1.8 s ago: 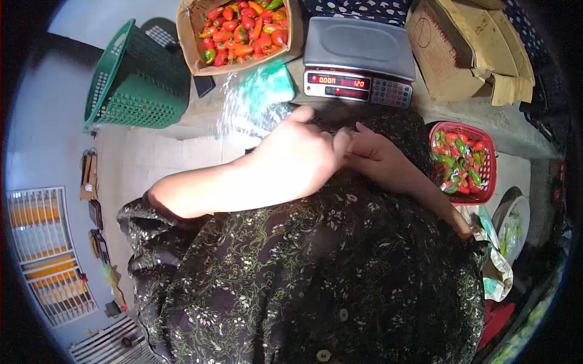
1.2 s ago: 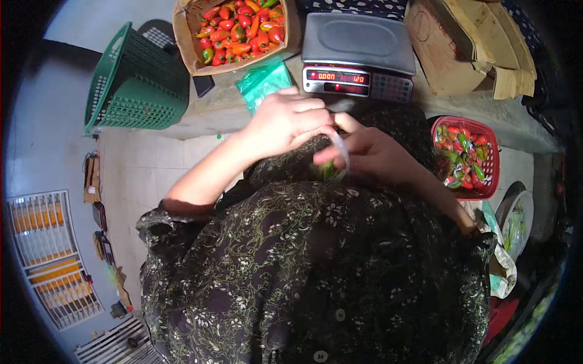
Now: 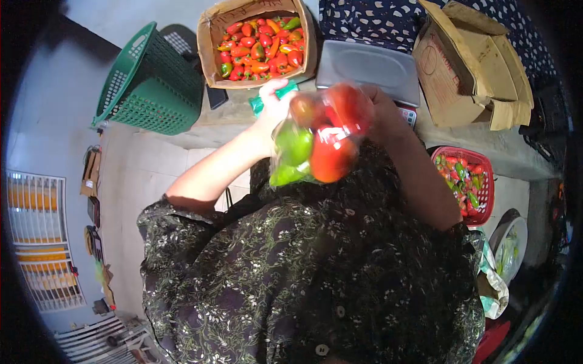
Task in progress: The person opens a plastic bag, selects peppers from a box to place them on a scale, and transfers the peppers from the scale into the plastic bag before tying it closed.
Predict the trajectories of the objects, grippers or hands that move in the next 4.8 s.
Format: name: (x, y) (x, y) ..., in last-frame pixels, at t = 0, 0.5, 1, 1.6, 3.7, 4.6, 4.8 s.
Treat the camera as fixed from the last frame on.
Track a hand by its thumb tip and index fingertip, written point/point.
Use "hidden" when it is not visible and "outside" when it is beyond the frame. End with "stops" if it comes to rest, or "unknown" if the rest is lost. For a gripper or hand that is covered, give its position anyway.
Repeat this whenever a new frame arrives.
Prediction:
clear plastic bag of peppers: (320, 135) (350, 142) (311, 150) (277, 88) (320, 155) (311, 115) (317, 117)
left hand: (317, 139)/(325, 111) (322, 115)/(319, 115) (330, 120)/(332, 117) (340, 129)/(348, 141) (331, 121)/(328, 117) (343, 118)/(354, 140) (354, 145)/(355, 156)
right hand: (340, 112)/(326, 109) (350, 104)/(349, 110) (324, 100)/(309, 98) (332, 78)/(318, 65) (354, 130)/(340, 130) (336, 123)/(341, 117) (345, 119)/(345, 124)

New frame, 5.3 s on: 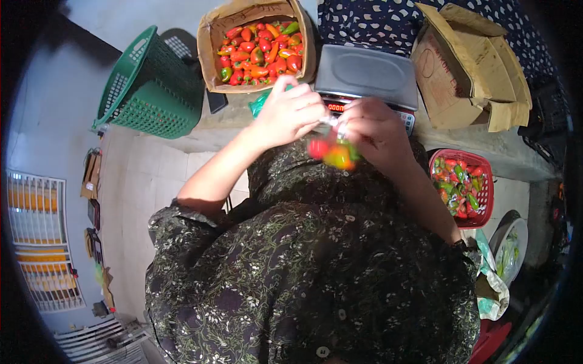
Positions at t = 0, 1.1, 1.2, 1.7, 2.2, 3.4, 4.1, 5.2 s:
clear plastic bag of peppers: (333, 150) (341, 147) (349, 137) (343, 168) (327, 173) (315, 177) (315, 175) (313, 169)
left hand: (318, 121)/(317, 116) (334, 118)/(331, 110) (335, 116)/(328, 112) (335, 145)/(332, 140) (318, 141)/(309, 141) (307, 156)/(308, 156) (303, 161)/(309, 164) (309, 149)/(314, 154)
right hand: (349, 131)/(350, 132) (367, 122)/(367, 116) (365, 113)/(368, 109) (346, 136)/(350, 135) (316, 151)/(319, 151) (312, 169)/(316, 167) (308, 166)/(315, 165) (312, 158)/(319, 155)

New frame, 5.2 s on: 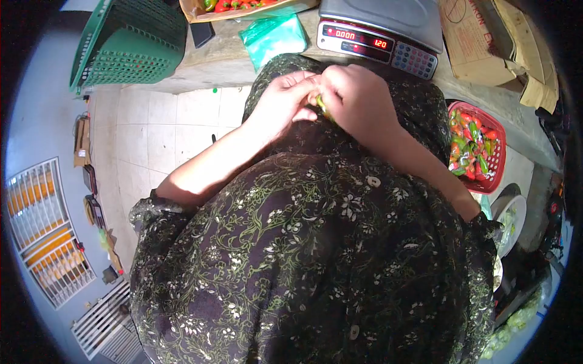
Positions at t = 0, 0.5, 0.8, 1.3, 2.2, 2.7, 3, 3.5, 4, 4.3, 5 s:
clear plastic bag of peppers: (322, 105) (350, 110) (350, 112) (346, 112) (347, 109) (344, 109) (345, 106) (347, 106) (350, 107) (350, 107) (347, 103)
left hand: (317, 79)/(323, 86) (318, 80)/(318, 73) (324, 88)/(325, 84) (319, 84)/(320, 77) (326, 79)/(329, 73) (325, 77)/(327, 75) (323, 75)/(325, 70) (326, 77)/(324, 73) (333, 77)/(333, 68) (334, 78)/(331, 71) (334, 66)/(336, 63)
right hand: (322, 90)/(332, 87) (341, 78)/(338, 77) (337, 78)/(334, 78) (332, 85)/(330, 79) (336, 79)/(336, 67) (335, 79)/(334, 76) (339, 76)/(335, 72) (339, 81)/(335, 78) (345, 81)/(342, 77) (343, 73)/(338, 69) (333, 75)/(334, 72)

